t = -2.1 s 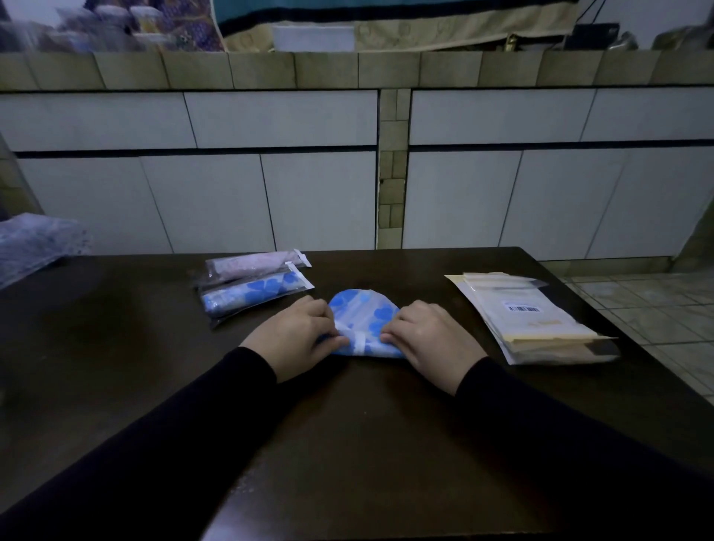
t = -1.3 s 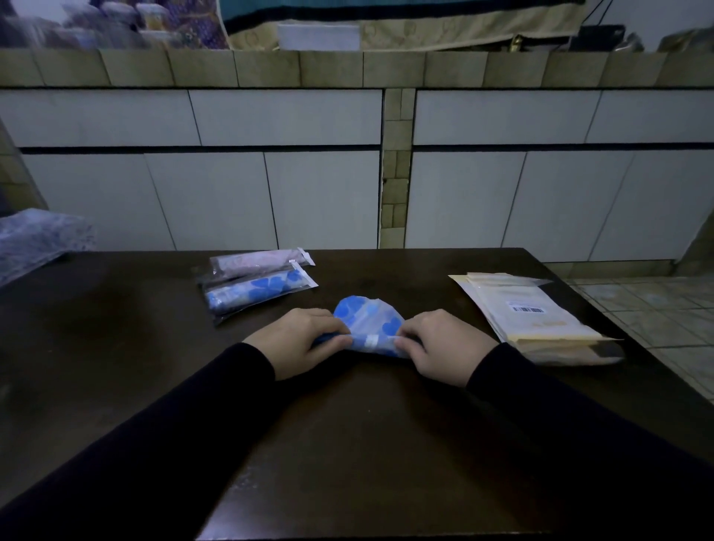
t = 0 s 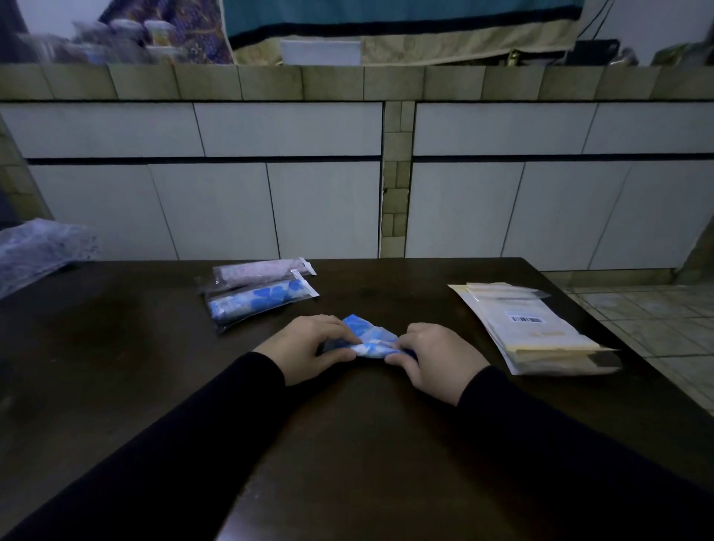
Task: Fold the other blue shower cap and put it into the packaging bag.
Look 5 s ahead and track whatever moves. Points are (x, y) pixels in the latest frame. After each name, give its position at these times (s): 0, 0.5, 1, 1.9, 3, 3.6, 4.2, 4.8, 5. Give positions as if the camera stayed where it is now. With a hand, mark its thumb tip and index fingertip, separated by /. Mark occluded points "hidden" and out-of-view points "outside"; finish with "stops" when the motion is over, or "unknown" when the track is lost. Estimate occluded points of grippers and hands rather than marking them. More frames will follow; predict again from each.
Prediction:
blue floral shower cap: (370, 339) (376, 350) (381, 350) (376, 328) (282, 293) (296, 302) (284, 339) (284, 320) (293, 338)
white packaging bag with yellow header: (530, 326) (530, 326) (530, 326) (521, 330) (401, 336) (409, 337) (413, 336) (412, 345) (412, 345)
left hand: (354, 353)/(361, 342) (356, 337)/(364, 338) (363, 356)/(373, 334) (352, 339)/(357, 327) (261, 303)/(258, 291) (276, 309)/(275, 300) (262, 335)/(262, 335) (256, 322)/(261, 323) (264, 332)/(267, 333)
right hand: (383, 350)/(390, 350) (392, 334)/(392, 324) (387, 360)/(388, 336) (473, 308)/(502, 282) (387, 352)/(387, 345) (340, 342)/(365, 322) (336, 339)/(357, 336) (333, 331)/(336, 335) (337, 330)/(342, 336)

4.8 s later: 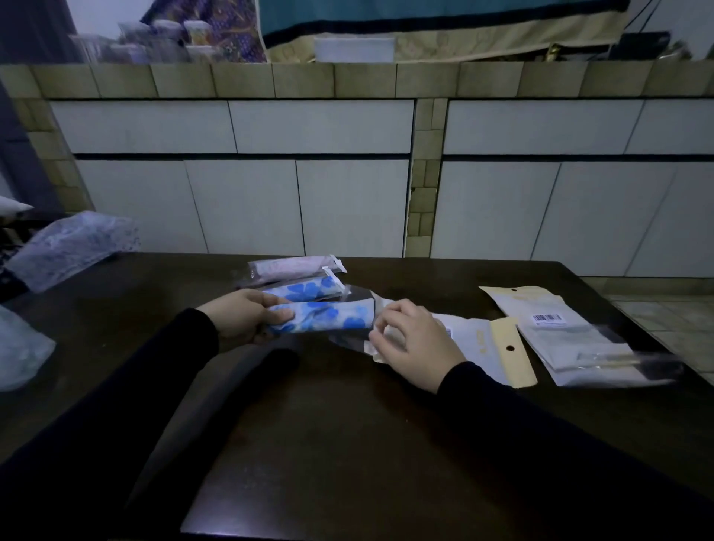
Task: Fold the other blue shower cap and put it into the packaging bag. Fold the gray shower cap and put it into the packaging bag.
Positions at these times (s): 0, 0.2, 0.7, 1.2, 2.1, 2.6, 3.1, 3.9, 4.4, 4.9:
blue floral shower cap: (319, 317) (327, 334) (331, 340) (334, 348) hidden hidden hidden hidden hidden hidden
white packaging bag with yellow header: (454, 348) (455, 347) (443, 349) (435, 355) (430, 357) (426, 351) (421, 334) (382, 313) stops
left hand: (293, 317)/(297, 318) (300, 327)/(303, 329) (319, 331)/(318, 325) (349, 330)/(342, 324) (343, 319)/(347, 332) (352, 304)/(355, 326) (290, 339)/(260, 308) (200, 309)/(192, 311) (80, 249)/(74, 247) (62, 249)/(51, 232)
right hand: (369, 330)/(372, 333) (373, 329)/(378, 335) (367, 354)/(360, 310) (361, 354)/(358, 316) (380, 358)/(365, 332) (378, 350)/(369, 323) (379, 322)/(383, 304) (234, 298)/(248, 283) (112, 261)/(123, 249) (107, 232)/(82, 210)

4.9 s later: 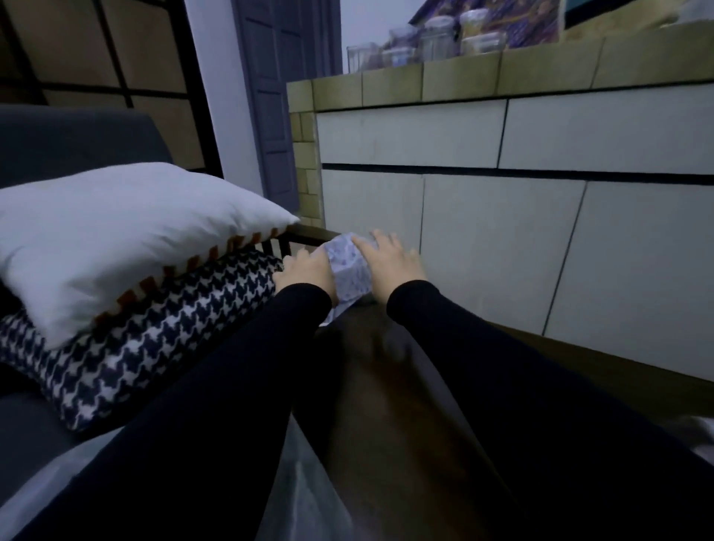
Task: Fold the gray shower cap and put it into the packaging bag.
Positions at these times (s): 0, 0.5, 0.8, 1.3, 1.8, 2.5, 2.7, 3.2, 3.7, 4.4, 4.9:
gray patterned shower cap: (346, 271) (385, 242) (551, 269) hidden hidden hidden hidden outside hidden hidden hidden
left hand: (330, 285)/(321, 260) (349, 220)/(337, 223) (539, 123)/(481, 142) unknown
right hand: (380, 270)/(358, 237) (425, 243)/(422, 245) (667, 177)/(647, 190) unknown

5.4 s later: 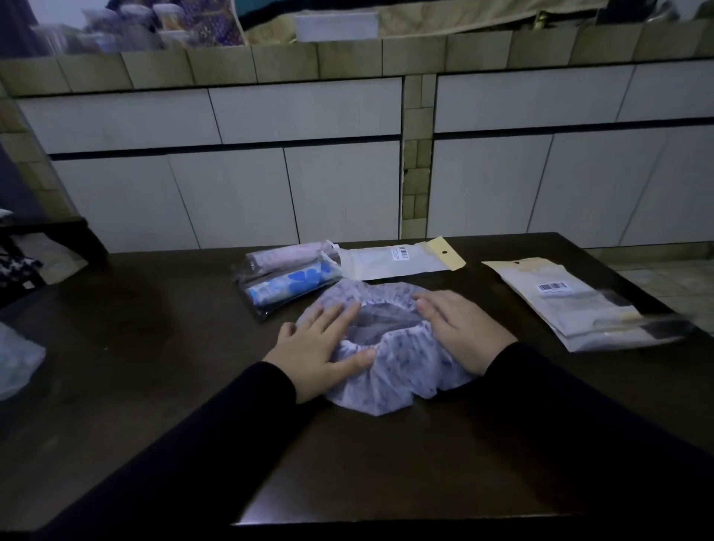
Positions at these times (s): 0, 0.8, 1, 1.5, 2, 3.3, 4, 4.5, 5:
gray patterned shower cap: (385, 344) (388, 350) (385, 354) (400, 365) (384, 366) (395, 369) (392, 353) (379, 353) (386, 355)
left hand: (377, 354)/(362, 300) (365, 408)/(363, 308) (351, 411)/(360, 314) (379, 359)/(355, 305) (421, 404)/(389, 310) (380, 370)/(358, 322) (368, 354)/(375, 332) (412, 429)/(442, 373) (330, 365)/(336, 347)
right hand: (414, 300)/(407, 292) (408, 342)/(413, 305) (402, 358)/(410, 309) (388, 333)/(392, 303) (403, 349)/(403, 319) (415, 378)/(396, 336) (502, 363)/(458, 360) (470, 341)/(446, 335) (458, 388)/(452, 372)

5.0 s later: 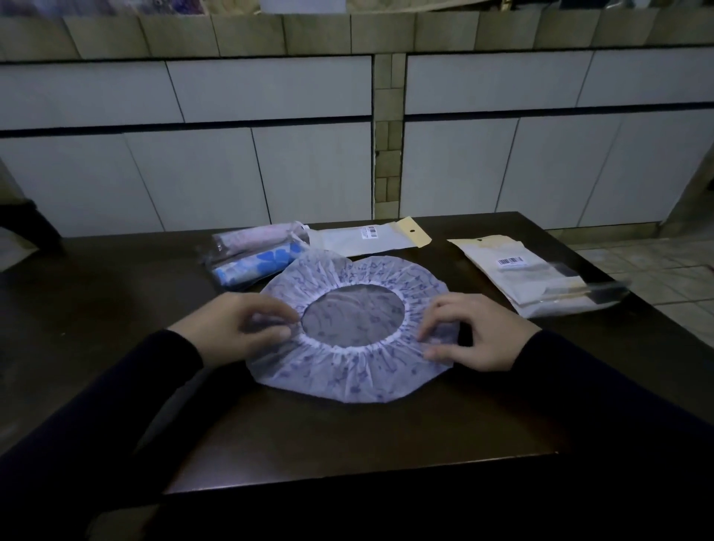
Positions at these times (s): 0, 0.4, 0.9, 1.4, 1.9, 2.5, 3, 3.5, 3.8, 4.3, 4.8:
gray patterned shower cap: (351, 327) (343, 304) (339, 280) (335, 289) (336, 296) (343, 298) (355, 304) (388, 327) (387, 327) (389, 309) (389, 298)
left hand: (296, 337)/(303, 322) (272, 390)/(292, 333) (271, 279)/(252, 299) (291, 281)/(285, 246) (326, 302)/(331, 274) (328, 309)/(336, 278) (326, 312)/(341, 288) (362, 337)/(373, 296) (368, 319)/(373, 305) (349, 386)/(357, 348) (352, 347)/(357, 339)
right hand: (419, 354)/(415, 340) (423, 327)/(420, 335) (401, 267)/(404, 276) (368, 255)/(367, 220) (343, 308)/(331, 279) (358, 298)/(344, 278) (384, 310)/(370, 286) (425, 336)/(401, 338) (402, 374)/(402, 365) (383, 376)/(373, 368) (379, 360)/(390, 360)

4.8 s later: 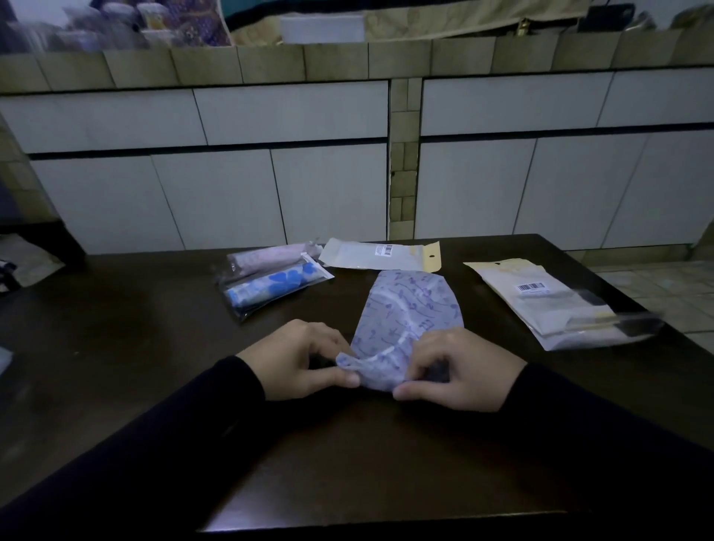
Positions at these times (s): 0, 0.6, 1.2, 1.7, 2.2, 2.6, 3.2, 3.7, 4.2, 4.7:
left hand: (363, 379)/(368, 369) (366, 364)/(364, 353) (367, 381)/(366, 366) (365, 354)/(367, 354) (367, 345)/(370, 337) (366, 357)/(378, 350) (375, 356)/(381, 346) (375, 341)/(384, 329) (373, 360)/(390, 332) (363, 359)/(372, 344)
right hand: (391, 393)/(403, 393) (384, 381)/(389, 370) (393, 386)/(390, 371) (400, 361)/(413, 368) (399, 342)/(408, 336) (397, 365)/(391, 349) (410, 347)/(416, 356) (411, 351)/(405, 344) (398, 357)/(393, 330) (400, 364)/(397, 355)

